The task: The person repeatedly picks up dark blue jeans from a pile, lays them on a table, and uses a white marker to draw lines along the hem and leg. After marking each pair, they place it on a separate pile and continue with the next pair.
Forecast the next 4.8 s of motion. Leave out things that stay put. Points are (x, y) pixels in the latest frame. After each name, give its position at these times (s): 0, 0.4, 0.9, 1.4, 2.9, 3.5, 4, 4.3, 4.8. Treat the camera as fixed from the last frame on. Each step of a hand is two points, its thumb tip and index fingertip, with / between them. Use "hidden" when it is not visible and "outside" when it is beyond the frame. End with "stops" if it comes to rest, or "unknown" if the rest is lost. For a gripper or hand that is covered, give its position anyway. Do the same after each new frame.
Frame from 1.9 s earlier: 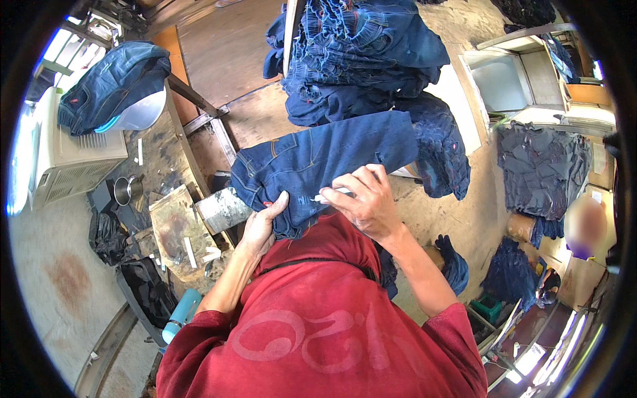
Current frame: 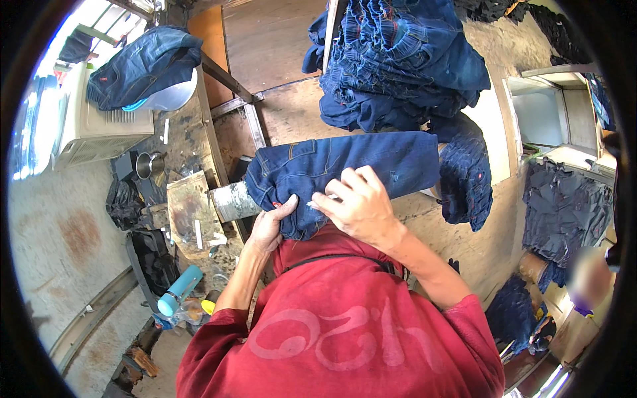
dark blue jeans: (333, 169) (335, 175) (385, 161) (438, 144) (338, 174) (341, 158) (340, 168) stops
small white marker: (318, 203) (450, 197) (480, 170) (425, 182) (353, 194) (330, 161) (339, 177) (335, 170) (337, 175)
left hand: (294, 199)/(299, 190) (256, 203)/(253, 196) (322, 211)/(325, 194) (391, 122)/(406, 121) (357, 138)/(334, 148) (356, 123)/(334, 126) (354, 118)/(335, 127) stops
right hand: (320, 199)/(321, 191) (434, 179)/(430, 186) (465, 157)/(465, 161) (410, 184)/(431, 179) (349, 196)/(352, 188) (329, 166)/(329, 159) (340, 184)/(338, 177) (336, 179)/(334, 172) (339, 182)/(337, 177)

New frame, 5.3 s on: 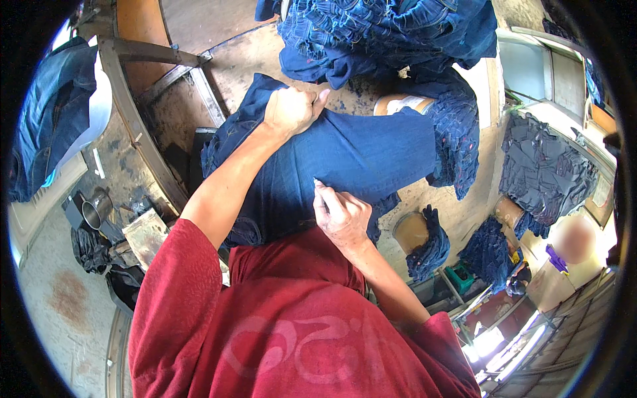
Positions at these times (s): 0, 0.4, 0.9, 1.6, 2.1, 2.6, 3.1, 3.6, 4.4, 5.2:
dark blue jeans: (318, 161) (319, 160) (321, 162) (310, 168) (314, 172) (312, 169) (316, 171) (324, 175) stops
small white marker: (318, 185) (320, 186) (324, 188) (326, 191) (348, 176) (356, 163) (371, 173) (370, 184) (379, 191) (358, 204)
left hand: (328, 95)/(307, 106) (328, 94)/(306, 107) (327, 95)/(305, 107) (295, 198)/(289, 190) (291, 202)/(282, 198) (293, 200)/(285, 199) (336, 197)/(330, 187) (330, 205)/(331, 213) (326, 219)/(322, 185) (311, 234)/(322, 169)
right hand: (322, 194)/(321, 192) (324, 194)/(322, 191) (325, 191)/(326, 193) (318, 182)/(327, 175) (326, 175)/(327, 174) (329, 165)/(331, 171) (349, 171)/(360, 176) (352, 181)/(362, 188) (369, 191)/(376, 185) (357, 205)/(367, 205)

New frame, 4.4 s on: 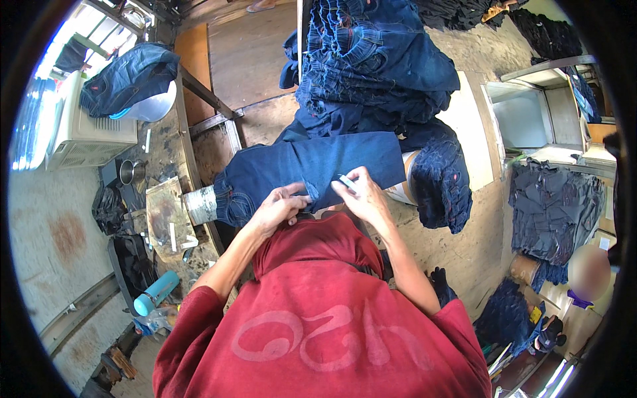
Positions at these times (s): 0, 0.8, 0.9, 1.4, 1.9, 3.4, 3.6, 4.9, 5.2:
dark blue jeans: (307, 169) (307, 167) (308, 164) (311, 172) (295, 169) (377, 43) stops
dark blue jeans: (442, 179) (442, 179) (442, 179) (442, 179) (442, 179) (441, 186) (444, 184) (312, 173) (297, 179)
small white marker: (348, 183) (325, 179) (332, 171) (350, 170) (396, 183) (448, 198) (465, 200) (328, 225) (409, 199)
left hand: (304, 203)/(306, 183) (290, 213)/(305, 167) (290, 213)/(306, 168) (271, 191)/(285, 164) (207, 147)/(205, 144) (315, 61)/(325, 30) (320, 61)/(331, 27) (247, 164)/(258, 163) (197, 172)/(192, 170)
right hand: (339, 180)/(347, 180) (322, 177)/(333, 183) (326, 174)/(338, 181) (352, 172)/(361, 178) (400, 167)/(398, 172) (442, 210)/(452, 201) (456, 203)/(464, 203) (312, 232)/(323, 222) (410, 186)/(393, 186)

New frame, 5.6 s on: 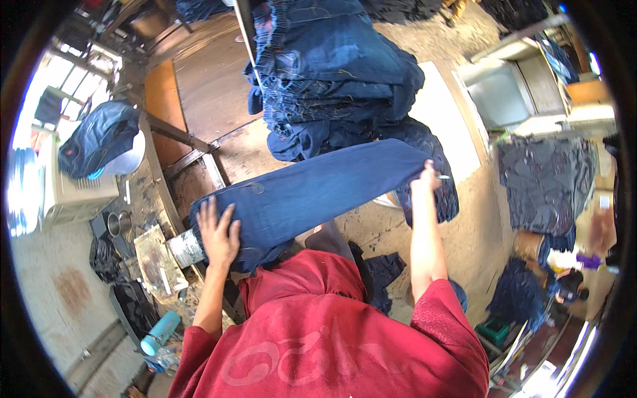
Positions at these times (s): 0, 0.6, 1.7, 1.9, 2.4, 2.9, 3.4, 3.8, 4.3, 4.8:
dark blue jeans: (304, 197) (320, 189) (321, 189) (332, 186) (346, 185) (296, 193) (299, 203) (352, 181) (283, 212) (284, 211)
small white marker: (443, 177) (488, 144) (479, 148) (488, 152) (511, 152) (329, 175) (309, 176) (526, 150) (358, 189) (308, 198)
left hand: (238, 220)/(231, 203) (363, 211)/(367, 183) (212, 195)/(204, 188) (218, 191)/(216, 178) (303, 197)/(304, 179) (386, 215)/(385, 196) (382, 211)/(382, 194) (295, 200)/(280, 176) (303, 196)/(280, 155) (323, 164)/(299, 165)
right hand: (428, 159)/(431, 163) (467, 132)/(475, 141) (465, 133)/(470, 145) (474, 139)/(477, 150) (494, 136)/(502, 150) (302, 185)/(312, 184) (304, 179)/(304, 170) (498, 141)/(512, 159) (358, 193)/(362, 190) (311, 203)/(308, 194)

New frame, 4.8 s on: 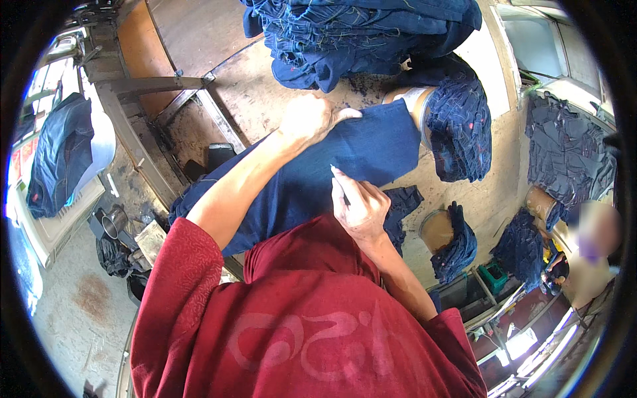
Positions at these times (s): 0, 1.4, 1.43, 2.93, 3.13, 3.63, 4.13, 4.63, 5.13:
dark blue jeans: (304, 179) (311, 173) (312, 172) (310, 172) (311, 173) (305, 175) (320, 165) (293, 176) (286, 188)
small white marker: (336, 174) (337, 182) (337, 182) (336, 162) (335, 155) (444, 167) (450, 126) (457, 130) (318, 116)
left hand: (354, 119)/(320, 117) (341, 91)/(336, 76) (341, 91)/(336, 76) (339, 90)/(336, 78) (340, 89)/(336, 78) (278, 124)/(270, 114) (261, 211)/(252, 183) (222, 214)/(198, 213) (229, 219)/(224, 223)
right hand: (340, 181)/(338, 171) (335, 175)/(332, 168) (336, 176)/(332, 168) (335, 163)/(335, 162) (335, 161)/(335, 157) (432, 154)/(430, 161) (440, 113)/(435, 122) (440, 120)/(446, 123) (312, 113)/(325, 94)

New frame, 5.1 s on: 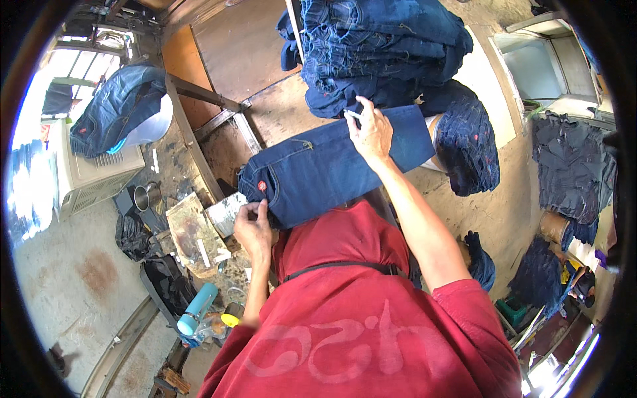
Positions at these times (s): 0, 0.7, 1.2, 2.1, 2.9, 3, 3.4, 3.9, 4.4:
dark blue jeans: (326, 167) (334, 164) (327, 166) (329, 157) stops
small white marker: (352, 115) (344, 114) (349, 115) (338, 108) (307, 172) (308, 170) (308, 172) (308, 169) (310, 174)
left hand: (267, 202)/(261, 208) (245, 211)/(252, 206) (262, 171)/(274, 168) (314, 202)/(307, 162) (303, 156)/(297, 145) stops
right hand: (347, 113)/(358, 98) (341, 114)/(351, 97) (345, 114)/(355, 96) (336, 109)/(345, 107) (308, 178)/(307, 171) (307, 176)/(307, 170) (308, 176)/(307, 174) stops

